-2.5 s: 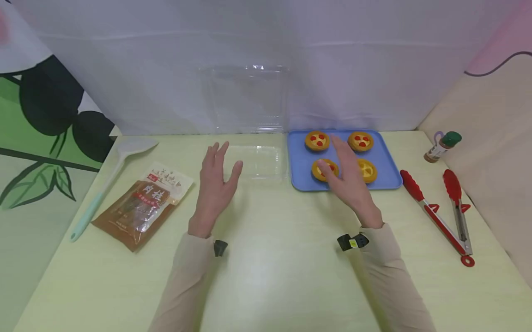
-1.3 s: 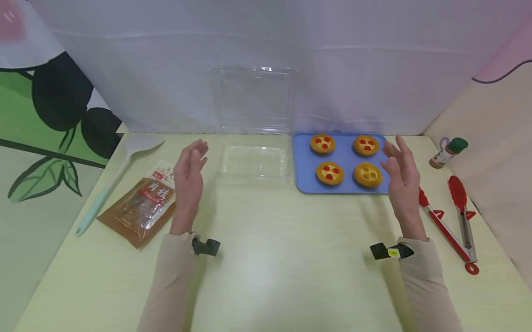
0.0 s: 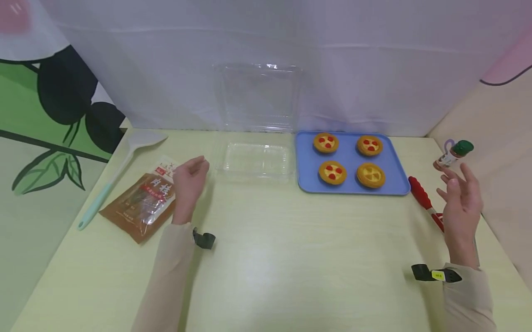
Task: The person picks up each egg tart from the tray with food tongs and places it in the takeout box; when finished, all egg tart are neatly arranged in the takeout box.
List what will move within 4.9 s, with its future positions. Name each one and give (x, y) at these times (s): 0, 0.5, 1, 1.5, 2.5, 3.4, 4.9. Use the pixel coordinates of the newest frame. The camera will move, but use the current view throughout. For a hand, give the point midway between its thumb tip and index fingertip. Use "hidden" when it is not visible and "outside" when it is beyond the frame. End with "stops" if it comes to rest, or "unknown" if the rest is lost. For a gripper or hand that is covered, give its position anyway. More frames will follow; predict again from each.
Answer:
red and steel food tongs: (438, 218) (438, 218) (438, 218) (455, 217) (463, 192) (417, 158) (391, 151)
right hand: (446, 171) (459, 185) (452, 211) (446, 225) (440, 207) (401, 174) (383, 169)

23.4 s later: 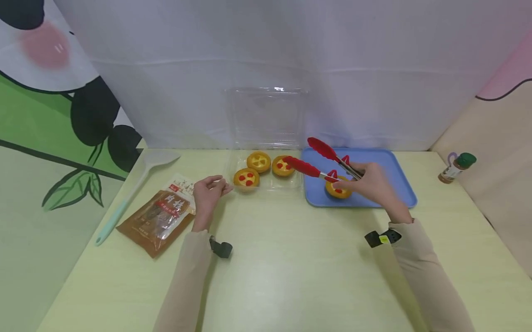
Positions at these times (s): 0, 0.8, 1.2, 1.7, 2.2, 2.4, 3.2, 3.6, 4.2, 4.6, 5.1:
red and steel food tongs: (339, 172) (373, 198) (373, 201) (370, 201) (363, 190) (353, 187) (309, 182) (304, 180) (302, 178) (304, 177) (314, 180)
egg tart with red topping: (338, 189) (338, 189) (338, 189) (337, 185) (326, 172) (317, 169) (275, 173) (272, 174) (272, 174) (272, 180) (272, 180)
right hand: (329, 180) (366, 197) (367, 204) (364, 204) (356, 194) (346, 191) (302, 185) (297, 186) (297, 187) (298, 186) (306, 184)

